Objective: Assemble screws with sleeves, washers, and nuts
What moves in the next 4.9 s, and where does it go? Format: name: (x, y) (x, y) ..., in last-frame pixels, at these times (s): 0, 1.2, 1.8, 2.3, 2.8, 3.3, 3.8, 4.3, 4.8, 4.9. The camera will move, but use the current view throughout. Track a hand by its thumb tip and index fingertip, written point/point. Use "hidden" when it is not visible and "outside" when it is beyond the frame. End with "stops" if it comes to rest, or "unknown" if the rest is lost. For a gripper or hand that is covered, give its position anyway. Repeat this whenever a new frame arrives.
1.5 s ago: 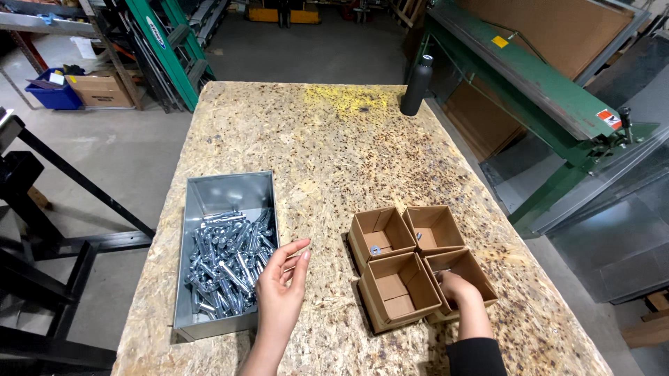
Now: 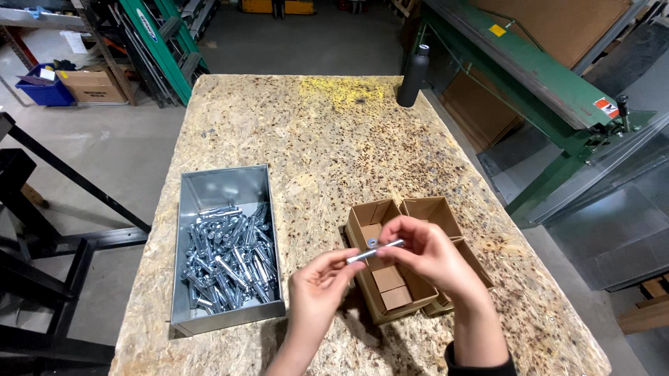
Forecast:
steel anchor bolt: (374, 252) (322, 231) (332, 241) (340, 245) (320, 238) (308, 233) (314, 231) (321, 228) (334, 235) (336, 236)
metal sleeve: hidden (420, 201) (378, 226) (365, 241) (323, 237) (311, 232) (316, 230) (322, 227) (335, 234) (337, 235)
steel washer: (372, 242) (372, 242) (372, 242) (372, 242) (372, 242) (366, 232) (360, 222) (354, 212) (348, 215) (350, 216)
left hand: (359, 273)/(359, 252) (305, 248)/(304, 234) (320, 256)/(319, 240) (320, 256)/(322, 239) (299, 249)/(302, 235) (293, 248)/(289, 232) (298, 246)/(294, 232) (309, 248)/(306, 231) (323, 255)/(323, 236) (325, 255)/(324, 238)
right hand: (383, 255)/(382, 247) (421, 206)/(424, 199) (386, 236)/(381, 221) (368, 246)/(358, 237) (363, 229)/(356, 217) (374, 234)/(373, 234) (368, 241)/(371, 228) (361, 219)/(357, 213) (353, 224)/(357, 220) (356, 226)/(358, 219)

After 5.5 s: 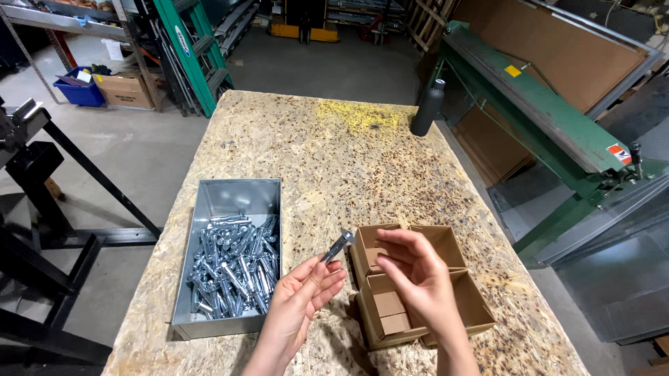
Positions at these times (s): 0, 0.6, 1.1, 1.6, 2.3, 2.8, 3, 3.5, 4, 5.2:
steel washer: (347, 236) (350, 235) (349, 231) (347, 231) (351, 234) (345, 230) (350, 233) (345, 231) (348, 233) (363, 249)
right hand: (376, 269)/(379, 237) (371, 269)/(364, 238) (386, 324)/(393, 310) (395, 319)/(392, 310) (382, 319)/(380, 313) (386, 306)/(388, 303) (376, 305)/(377, 302) (375, 308)/(375, 303) (385, 297)/(380, 297) (366, 256)/(358, 245)

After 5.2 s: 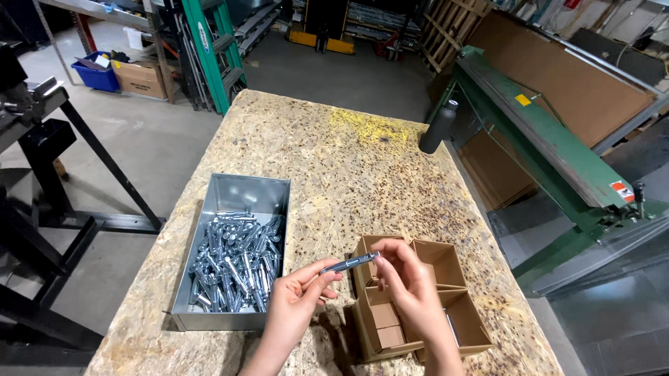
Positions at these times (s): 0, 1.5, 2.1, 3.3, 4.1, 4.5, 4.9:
steel anchor bolt: (347, 264) (346, 267) (272, 230) hidden hidden hidden hidden
metal sleeve: (350, 263) (347, 266) (273, 229) hidden hidden hidden hidden
steel washer: (371, 257) (371, 263) (287, 221) hidden hidden hidden hidden
steel anchor bolt: hidden hidden hidden hidden (445, 302) (372, 265) (343, 261)
left hand: (333, 277)/(337, 257) (329, 277)/(336, 260) (267, 251)/(269, 237) (312, 273)/(314, 263) (318, 274)/(321, 264) (360, 298)/(358, 268) (331, 281)/(335, 271)
right hand: (375, 265)/(367, 252) (378, 257)/(381, 288) (378, 267)/(376, 284) (424, 330)/(429, 320) (440, 322)/(442, 312) (367, 274)/(372, 268) (363, 276)/(365, 249)

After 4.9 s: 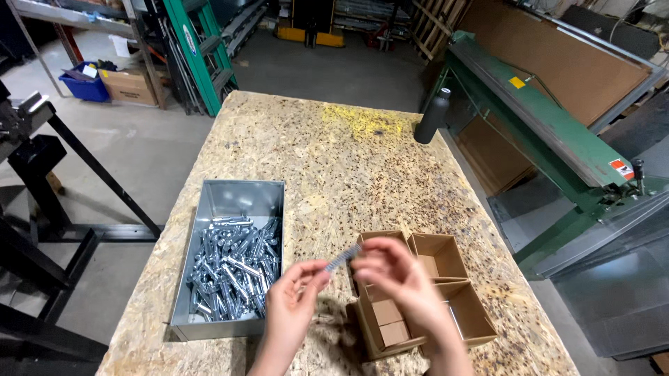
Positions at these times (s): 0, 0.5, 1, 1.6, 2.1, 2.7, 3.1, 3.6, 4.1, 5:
steel anchor bolt: (341, 260) (326, 244) (328, 245) (334, 247) (338, 252) (351, 271) (353, 265) (337, 259) (329, 255) (329, 254)
metal sleeve: hidden hidden hidden hidden hidden (375, 265) (385, 260) (337, 259) (329, 255) (329, 254)
left hand: (330, 281)/(333, 270) (322, 269)/(325, 260) (320, 268)/(321, 258) (322, 269)/(324, 258) (319, 271)/(322, 258) (337, 279)/(342, 268) (328, 277)/(333, 263) (316, 272)/(318, 261) (307, 267)/(308, 254) (307, 266)/(307, 253)
right hand: (361, 275)/(361, 247) (428, 267)/(423, 244) (427, 278)/(420, 261) (426, 271)/(424, 269) (428, 266)/(425, 265) (391, 267)/(388, 253) (398, 260)/(396, 247) (381, 230)/(368, 231) (369, 272)/(366, 265) (364, 265)/(369, 259)

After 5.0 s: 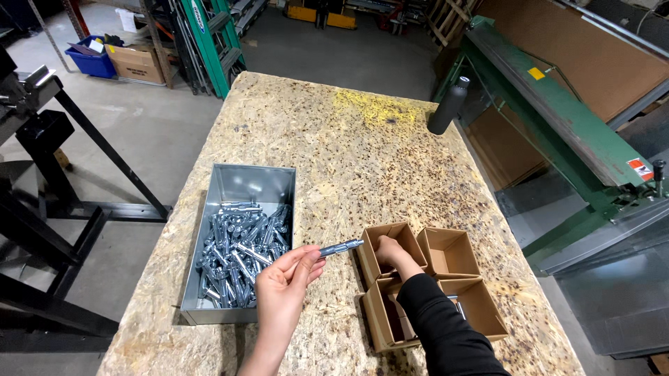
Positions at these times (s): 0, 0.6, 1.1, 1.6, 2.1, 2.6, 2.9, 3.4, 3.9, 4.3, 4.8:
steel anchor bolt: (339, 249) (332, 241) (349, 249) (357, 252) (352, 251) (344, 246) (344, 249) (343, 246) (343, 248) (341, 249) (350, 254)
metal sleeve: (339, 249) (332, 241) (349, 249) (357, 252) (352, 251) (344, 246) (344, 249) (343, 246) (343, 248) (341, 249) (350, 254)
steel washer: hidden hidden (374, 239) (375, 242) (361, 237) (355, 233) (356, 236) (354, 232) (354, 235) (353, 234) (363, 242)
left hand: (317, 260)/(317, 246) (311, 256)/(311, 242) (327, 266)/(326, 250) (333, 274)/(340, 259) (347, 278)/(350, 265) (338, 268)/(337, 253) (338, 269)/(338, 253) (337, 268)/(337, 253) (337, 273)/(336, 256) (335, 273)/(336, 256) (338, 278)/(337, 261)
right hand: (370, 257)/(375, 251) (388, 257)/(378, 248) (372, 250)/(374, 243) (379, 259)/(375, 247) (407, 281)/(413, 278) (402, 315)/(390, 314) (408, 315)/(401, 304) (409, 311)/(405, 308) (408, 312)/(403, 309) (410, 327)/(398, 307) (420, 271)/(407, 259)

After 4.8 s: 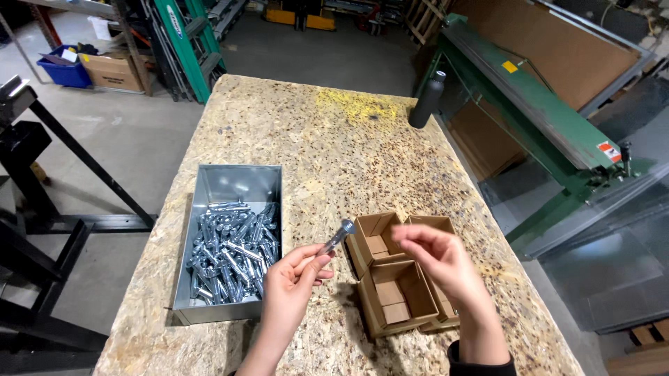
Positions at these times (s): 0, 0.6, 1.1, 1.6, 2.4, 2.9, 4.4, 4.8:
steel anchor bolt: (337, 238) (349, 248) (349, 249) (351, 246) (348, 247) (350, 250) hidden hidden
metal sleeve: (337, 238) (349, 248) (349, 249) (351, 246) (348, 247) (350, 250) hidden hidden
steel washer: (348, 227) (368, 242) (371, 242) (370, 239) (368, 242) (372, 246) hidden hidden
small hex nut: (398, 237) (373, 241) (375, 241) (374, 237) (373, 240) (376, 245) hidden hidden
left hand: (326, 262)/(325, 246) (330, 264)/(333, 248) (329, 265)/(331, 246) (329, 265)/(330, 248) (327, 265)/(329, 247) (328, 265)/(331, 248) (226, 219)/(230, 223) (253, 223)/(240, 219)
right hand: (404, 250)/(392, 240) (376, 248)/(368, 230) (371, 237)/(368, 241) (374, 246)/(370, 243) (374, 247)/(367, 239) (374, 241)/(376, 257) (375, 275)/(375, 288) (441, 290)/(445, 281)

